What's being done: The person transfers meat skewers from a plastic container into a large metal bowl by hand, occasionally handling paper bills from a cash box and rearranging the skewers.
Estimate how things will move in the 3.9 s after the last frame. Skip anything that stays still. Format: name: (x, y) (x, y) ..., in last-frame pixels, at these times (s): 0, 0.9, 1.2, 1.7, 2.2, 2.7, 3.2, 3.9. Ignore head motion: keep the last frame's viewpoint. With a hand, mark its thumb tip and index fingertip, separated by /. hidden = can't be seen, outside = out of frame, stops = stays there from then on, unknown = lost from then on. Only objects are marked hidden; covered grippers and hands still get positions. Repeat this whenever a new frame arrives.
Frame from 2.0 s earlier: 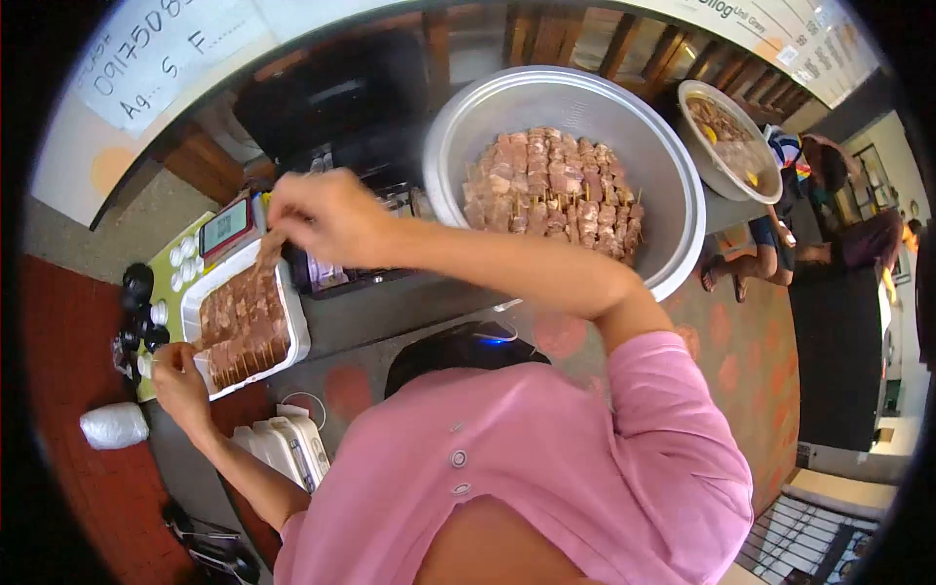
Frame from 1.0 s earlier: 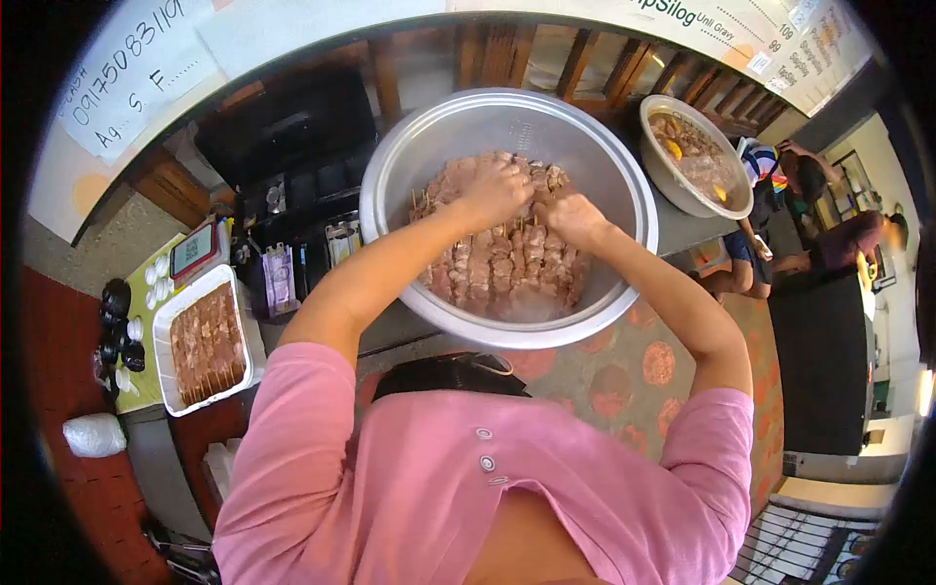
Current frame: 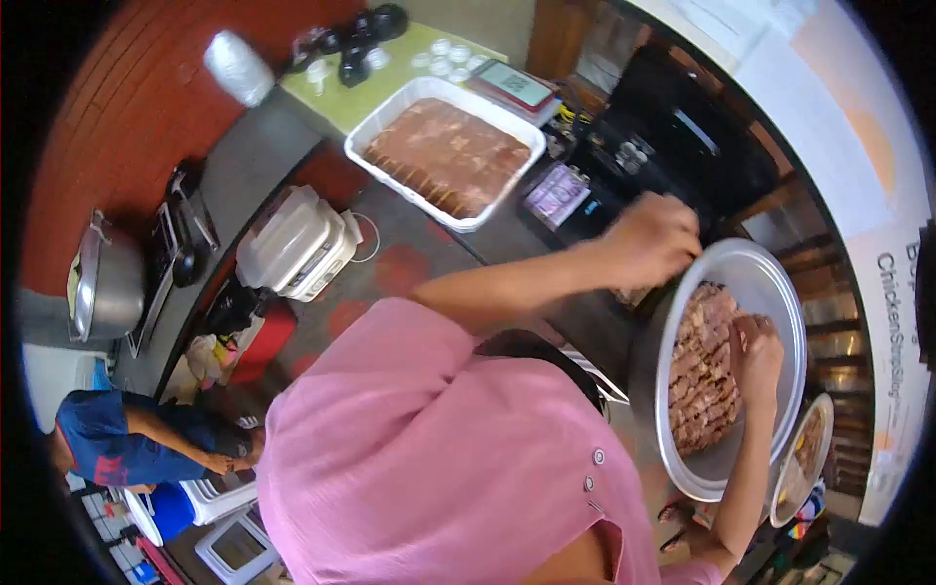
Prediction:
raw meat skewer: hidden (468, 155) (478, 154) (463, 145) (467, 129) (460, 136) (471, 140) (734, 273)
raw meat skewer: hidden (431, 141) (439, 142) (422, 124) (414, 119) (418, 123) (411, 137) (420, 171)
left hand: (678, 261)/(687, 255) (433, 188)/(431, 178) (435, 184)/(433, 181) (434, 125)/(429, 116) (411, 91)/(406, 88) (397, 101)/(391, 99) (394, 100)/(389, 100) (397, 141)/(391, 140)
right hand: (735, 328)/(736, 322) (451, 200)/(454, 202) (449, 200)/(455, 204) (460, 170)/(458, 165) (479, 106)/(481, 101) (478, 126)/(481, 120) (483, 130)/(491, 126) (777, 308)/(780, 307)

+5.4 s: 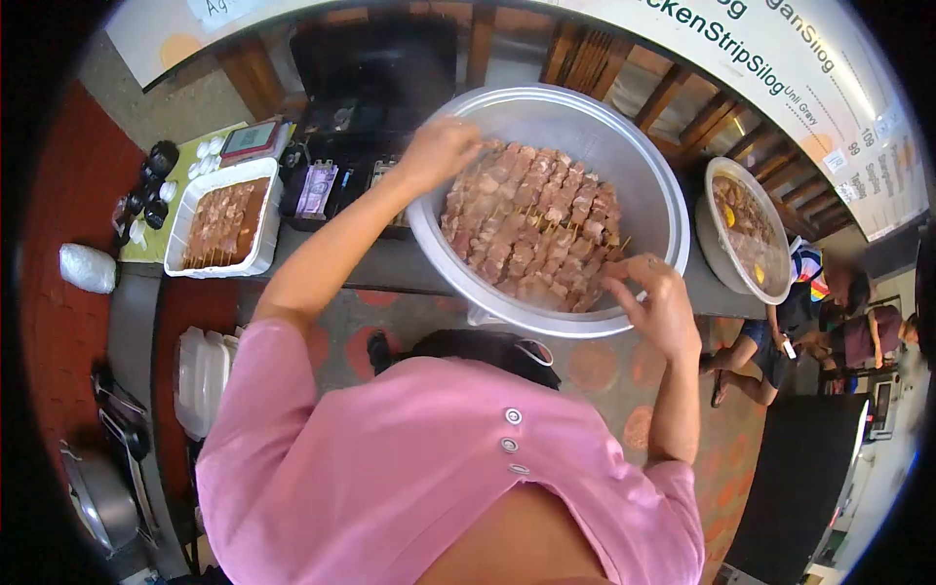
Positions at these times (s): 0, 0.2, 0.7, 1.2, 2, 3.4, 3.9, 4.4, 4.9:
raw meat skewer: (494, 178) (500, 188) (495, 230) hidden hidden hidden hidden hidden hidden
raw meat skewer: hidden hidden hidden hidden (196, 222) (184, 213) (486, 102) (608, 190) (596, 270)
raw meat skewer: hidden hidden hidden hidden (189, 225) (167, 227) (262, 93) (551, 167) (584, 193)
left hand: (475, 143)/(471, 138) (485, 152)/(485, 150) (480, 211)/(490, 208) (378, 157)/(375, 151) (177, 254)/(176, 256) (144, 226)/(143, 225) (219, 98)/(220, 92) (561, 139)/(556, 131) (583, 170)/(581, 164)
right hand: (614, 279)/(618, 270) (625, 292)/(629, 282) (608, 307)/(610, 291) (486, 242)/(487, 228) (186, 260)/(189, 262) (183, 197)/(185, 190) (530, 106)/(523, 91) (634, 214)/(628, 198) (613, 260)/(614, 260)

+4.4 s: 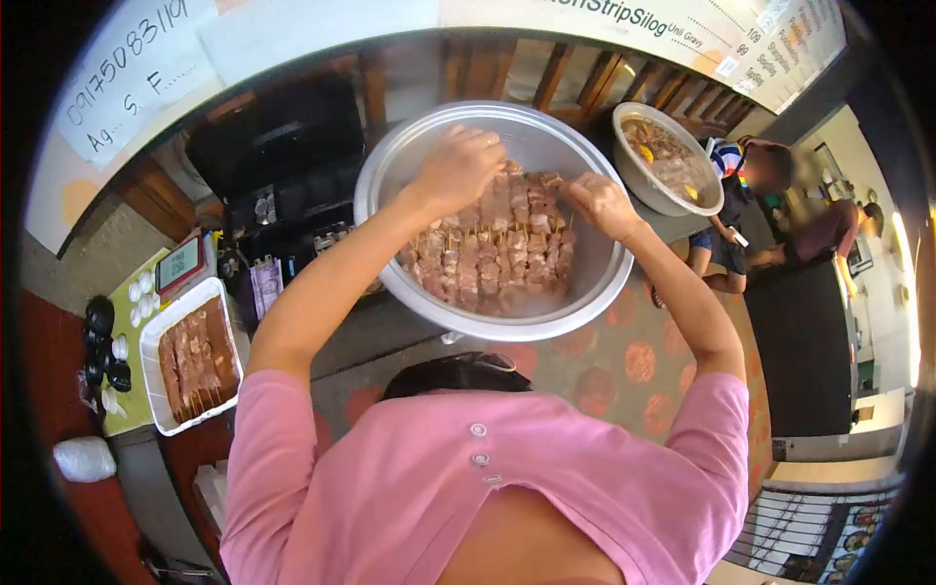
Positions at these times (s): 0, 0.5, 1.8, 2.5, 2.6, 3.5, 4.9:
raw meat skewer: (547, 187) (560, 259) hidden hidden hidden hidden hidden
raw meat skewer: (500, 193) (530, 201) hidden hidden hidden hidden hidden
raw meat skewer: hidden hidden hidden (204, 352) (204, 354) (164, 367) (466, 225)
raw meat skewer: hidden hidden hidden (161, 386) (164, 379) (156, 386) (154, 367)
left hand: (500, 164)/(494, 159) (523, 180)/(519, 177) (189, 360)/(181, 349) (188, 407)/(185, 407) (191, 404)/(185, 403) (142, 382)/(139, 387) (130, 374)/(130, 378)
right hand: (577, 200)/(568, 188) (571, 245)/(572, 244) (283, 338)/(277, 333) (231, 383)/(232, 380) (230, 385)/(232, 381) (157, 360)/(152, 356) (493, 226)/(482, 215)

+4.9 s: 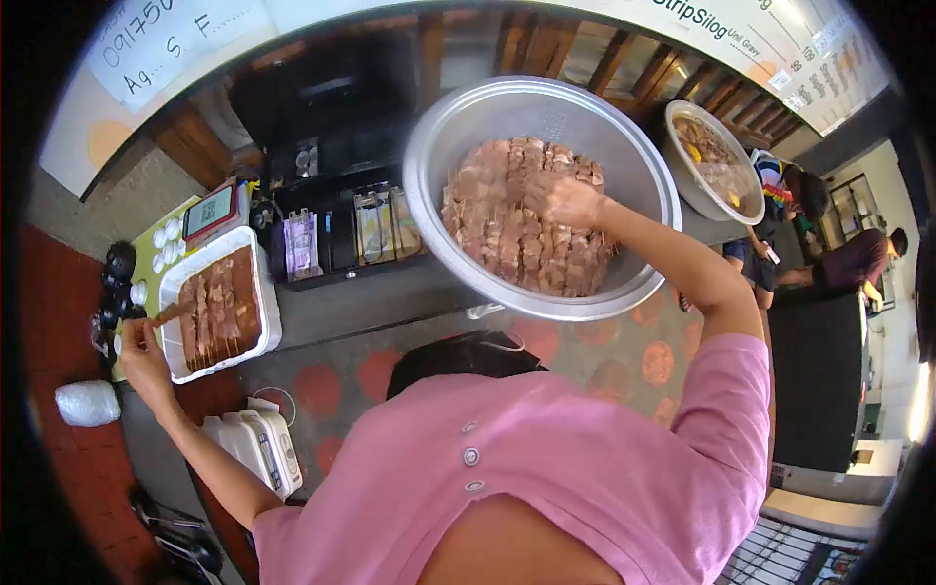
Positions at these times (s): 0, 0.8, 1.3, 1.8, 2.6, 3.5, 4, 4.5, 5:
raw meat skewer: (515, 197) (615, 247) (638, 242) hidden hidden hidden hidden hidden hidden
raw meat skewer: (173, 312) (550, 174) (548, 188) hidden hidden hidden hidden hidden hidden
raw meat skewer: hidden hidden hidden hidden (197, 317) (161, 316) (176, 321) (196, 256) (496, 125)
raw meat skewer: hidden hidden hidden hidden (178, 332) (161, 335) (151, 328) (156, 330) (205, 165)
left hand: (146, 318)/(145, 321) (545, 161)/(549, 156) (542, 217)/(547, 213) (466, 215)/(462, 203) (174, 361)/(172, 362) (147, 338)/(143, 342) (130, 331)/(128, 334) (132, 322)/(135, 330) (134, 155)/(142, 145)
right hand: (542, 202)/(533, 190) (632, 256)/(633, 255) (653, 286)/(658, 281) (559, 259)/(549, 250) (203, 355)/(201, 357) (155, 301)/(148, 302) (168, 311)/(165, 305) (213, 221)/(213, 220) (555, 68)/(552, 64)

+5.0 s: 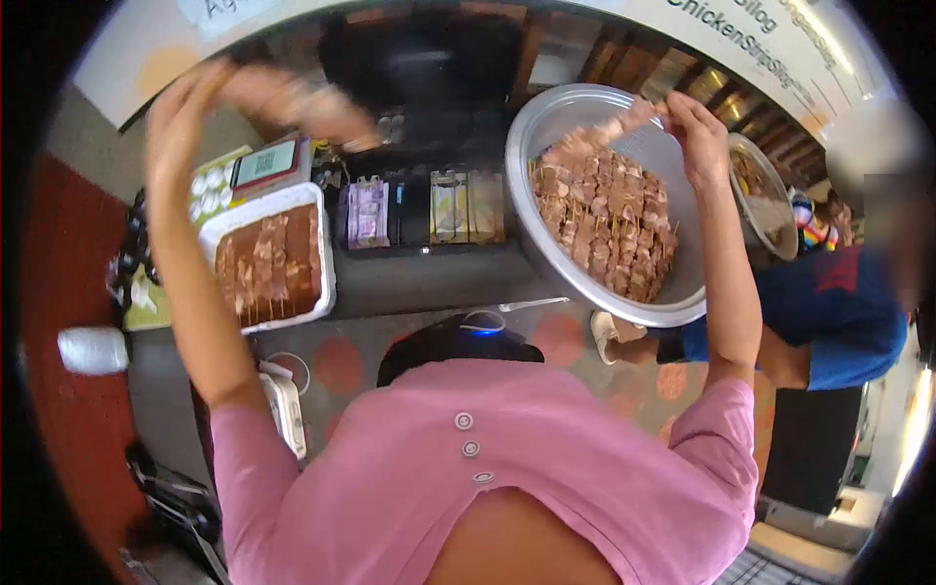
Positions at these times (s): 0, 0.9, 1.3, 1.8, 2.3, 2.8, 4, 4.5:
raw meat skewer: (603, 133) (606, 170) (608, 172) hidden hidden hidden hidden hidden
raw meat skewer: (300, 105) (558, 198) (580, 180) hidden hidden hidden hidden hidden
raw meat skewer: hidden hidden hidden hidden (255, 262) (257, 258) (237, 255) (453, 132)
raw meat skewer: hidden hidden hidden hidden (233, 278) (236, 274) (195, 276) (227, 197)
left hand: (217, 76)/(224, 69) (563, 175)/(569, 168) (581, 171)/(572, 162) (372, 197)/(364, 197) (258, 305)/(246, 294) (244, 302)/(235, 292) (172, 257)/(168, 260) (153, 182)/(163, 185)
right hand: (667, 96)/(661, 90) (575, 181)/(575, 179) (575, 185)/(572, 179) (574, 132)/(574, 130) (274, 298)/(269, 295) (273, 309)/(270, 309) (244, 235)/(241, 228) (557, 74)/(548, 69)

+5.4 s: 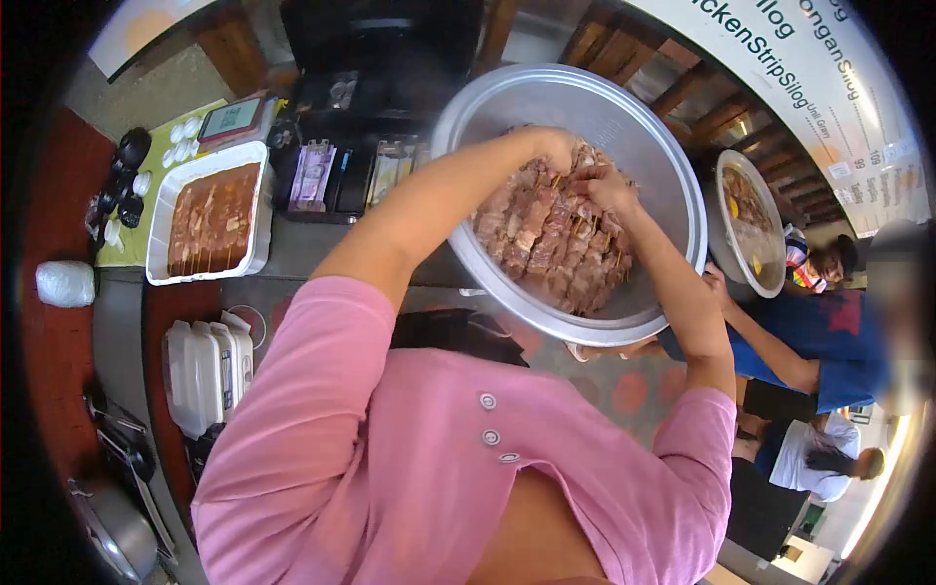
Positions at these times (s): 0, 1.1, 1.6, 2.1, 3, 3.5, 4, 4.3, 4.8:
raw meat skewer: hidden hidden hidden hidden (226, 221) (206, 213) (175, 223) (167, 227) (171, 241)
raw meat skewer: hidden hidden hidden hidden (194, 221) (206, 215) (176, 221) (153, 227) (143, 233)
left hand: (556, 173)/(561, 163) (410, 130)/(410, 117) (191, 261)/(186, 255) (198, 261)/(196, 258) (209, 257)/(206, 254) (217, 253)/(219, 247) (165, 214)/(163, 211) (138, 209)/(137, 208) (128, 223)/(127, 220)
right hand: (571, 182)/(569, 177) (757, 220)/(762, 202) (746, 303)/(762, 278) (712, 267)/(727, 249) (239, 253)/(243, 250) (220, 248)/(219, 246) (176, 189)/(172, 183) (170, 193)/(166, 187) (178, 215)/(171, 210)

